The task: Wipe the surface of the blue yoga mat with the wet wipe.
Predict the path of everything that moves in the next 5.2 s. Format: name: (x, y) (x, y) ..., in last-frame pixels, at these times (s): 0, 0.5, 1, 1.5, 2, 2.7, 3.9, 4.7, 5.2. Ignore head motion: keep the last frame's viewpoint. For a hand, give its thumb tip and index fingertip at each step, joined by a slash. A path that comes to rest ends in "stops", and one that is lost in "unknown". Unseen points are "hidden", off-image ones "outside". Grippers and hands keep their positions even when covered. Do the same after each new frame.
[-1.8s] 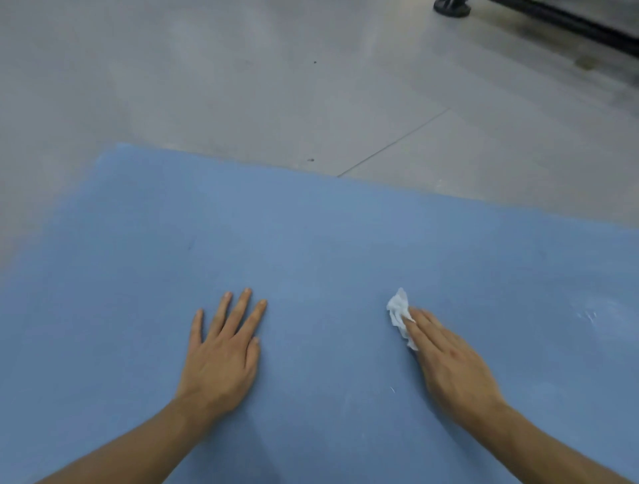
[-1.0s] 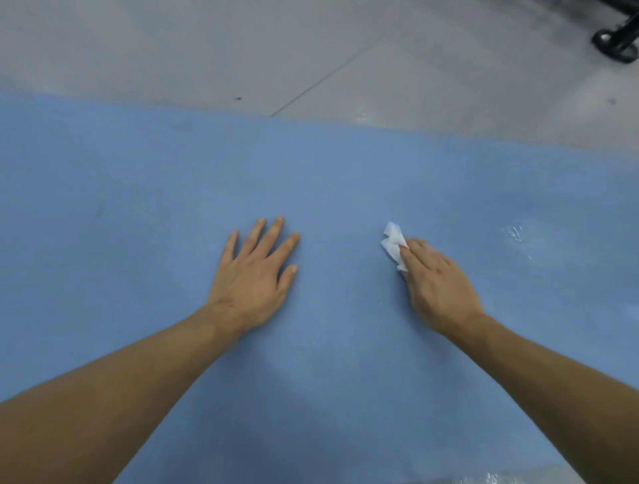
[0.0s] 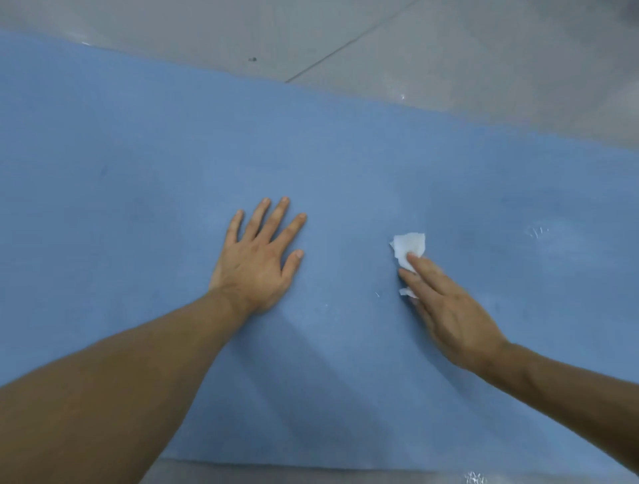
white wet wipe: (408, 253) (369, 312) (360, 337) (442, 352) (390, 380) (483, 351) (427, 258) (424, 244) (454, 240)
left hand: (297, 250)/(297, 216) (296, 273)/(291, 235) (294, 292)/(288, 251) (296, 294)/(287, 252) (295, 294)/(286, 253) (295, 295)/(286, 254) (298, 300)/(292, 261) (431, 283)/(441, 246) (456, 273)/(465, 236)
right hand: (416, 297)/(407, 273) (397, 353)/(381, 321) (370, 385)/(357, 350) (472, 374)/(473, 340) (377, 435)/(377, 377) (444, 388)/(473, 341) (383, 304)/(382, 262) (493, 262)/(504, 240) (499, 264)/(503, 239)

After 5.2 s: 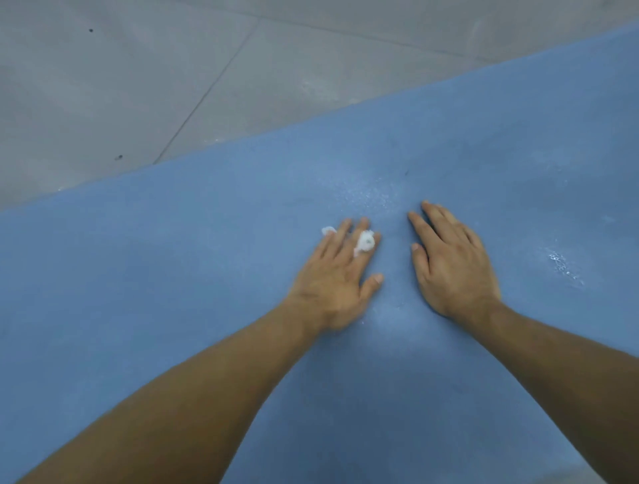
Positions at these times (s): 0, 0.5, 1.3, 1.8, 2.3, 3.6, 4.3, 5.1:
white wet wipe: (361, 242) (223, 209) (260, 307) (267, 344) (179, 323) (220, 438) (141, 324) (209, 301)
left hand: (376, 275)/(374, 232) (238, 231)/(229, 203) (269, 340)/(273, 291) (294, 399)/(281, 334) (205, 348)/(186, 308) outside/(235, 417) (175, 339)/(144, 312) (222, 324)/(206, 286)
right hand: (420, 245)/(418, 214) (422, 245)/(417, 215) (421, 243)/(418, 215) (414, 246)/(418, 215) (401, 274)/(420, 233) stops

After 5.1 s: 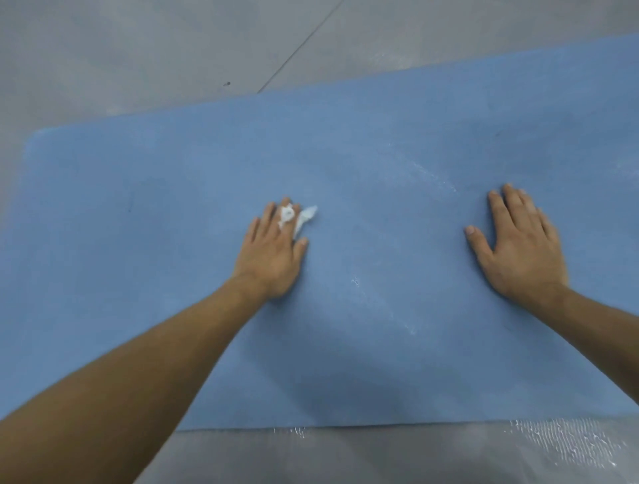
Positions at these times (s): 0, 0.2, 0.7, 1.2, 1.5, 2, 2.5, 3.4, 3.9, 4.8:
white wet wipe: (294, 216) (274, 201) (418, 312) (257, 201) (350, 184) (341, 137) (428, 150) (372, 97) (428, 103) (467, 198)
left hand: (301, 237)/(292, 204) (294, 225)/(274, 195) (416, 365)/(429, 317) (261, 221)/(245, 197) (364, 204)/(353, 170) (349, 152)/(344, 126) (428, 172)/(432, 138) (384, 117)/(374, 94) (436, 126)/(434, 95) (460, 224)/(482, 193)
right hand: (475, 226)/(501, 194) (475, 226)/(501, 194) (476, 227)/(502, 194) (476, 226)/(502, 194) (490, 224)/(503, 194) (490, 226)/(502, 195) (490, 225)/(501, 196) (489, 227)/(501, 198) (484, 229)/(495, 197) (557, 221)/(583, 189)

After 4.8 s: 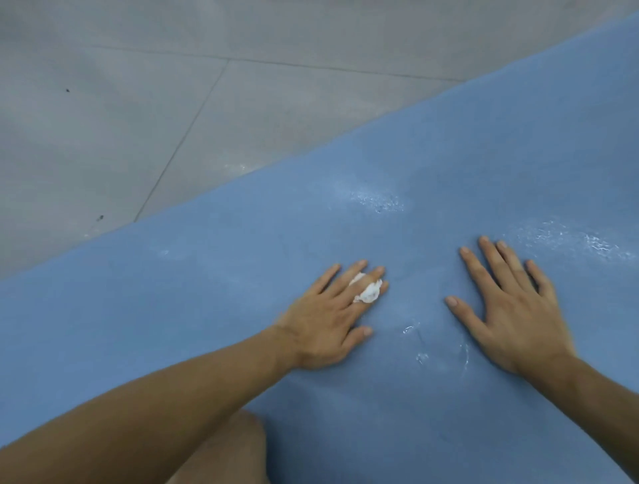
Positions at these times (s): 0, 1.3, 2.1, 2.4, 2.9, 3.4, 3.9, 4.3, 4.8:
white wet wipe: (367, 289) (327, 191) (379, 246) (349, 155) (411, 258) (364, 154) (398, 251) (395, 230) (422, 189)
left hand: (368, 321)/(380, 279) (323, 203)/(328, 177) (374, 271)/(394, 243) (345, 162)/(344, 144) (407, 290)/(423, 257) (360, 165)/(358, 142) (388, 275)/(402, 240) (384, 243)/(396, 216) (412, 205)/(421, 177)

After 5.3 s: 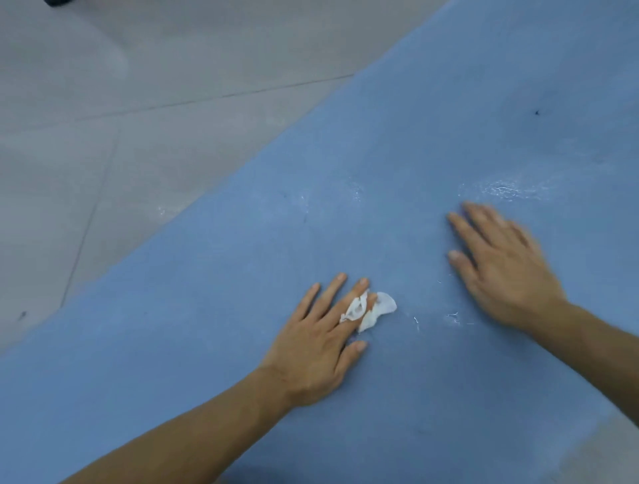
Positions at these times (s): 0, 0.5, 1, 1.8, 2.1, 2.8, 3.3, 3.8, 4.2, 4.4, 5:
white wet wipe: (369, 309) (298, 186) (408, 326) (372, 244) (468, 379) (308, 252) (416, 355) (344, 271) (440, 378) (333, 282) (452, 371)
left hand: (359, 337)/(369, 293) (292, 192)/(289, 179) (408, 365)/(405, 310) (379, 265)/(373, 228) (463, 412)/(472, 355) (318, 276)/(312, 236) (409, 375)/(406, 325) (350, 292)/(343, 254) (431, 396)/(438, 348) (329, 298)/(324, 266) (451, 407)/(451, 352)
right hand: (456, 251)/(454, 214) (470, 249)/(474, 210) stops

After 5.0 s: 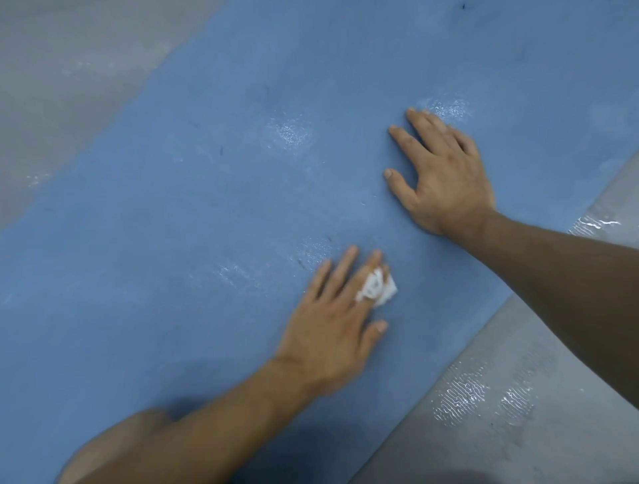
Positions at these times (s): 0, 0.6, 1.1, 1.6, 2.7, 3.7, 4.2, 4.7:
white wet wipe: (377, 285) (234, 200) (407, 337) (267, 250) (291, 286) (286, 220) (412, 335) (243, 185)
left hand: (375, 317)/(377, 269) (232, 216)/(220, 190) (398, 366)/(397, 312) (273, 279)/(260, 241) (294, 317)/(291, 268) (290, 235)/(280, 193) (395, 350)/(411, 306) (243, 200)/(229, 166)

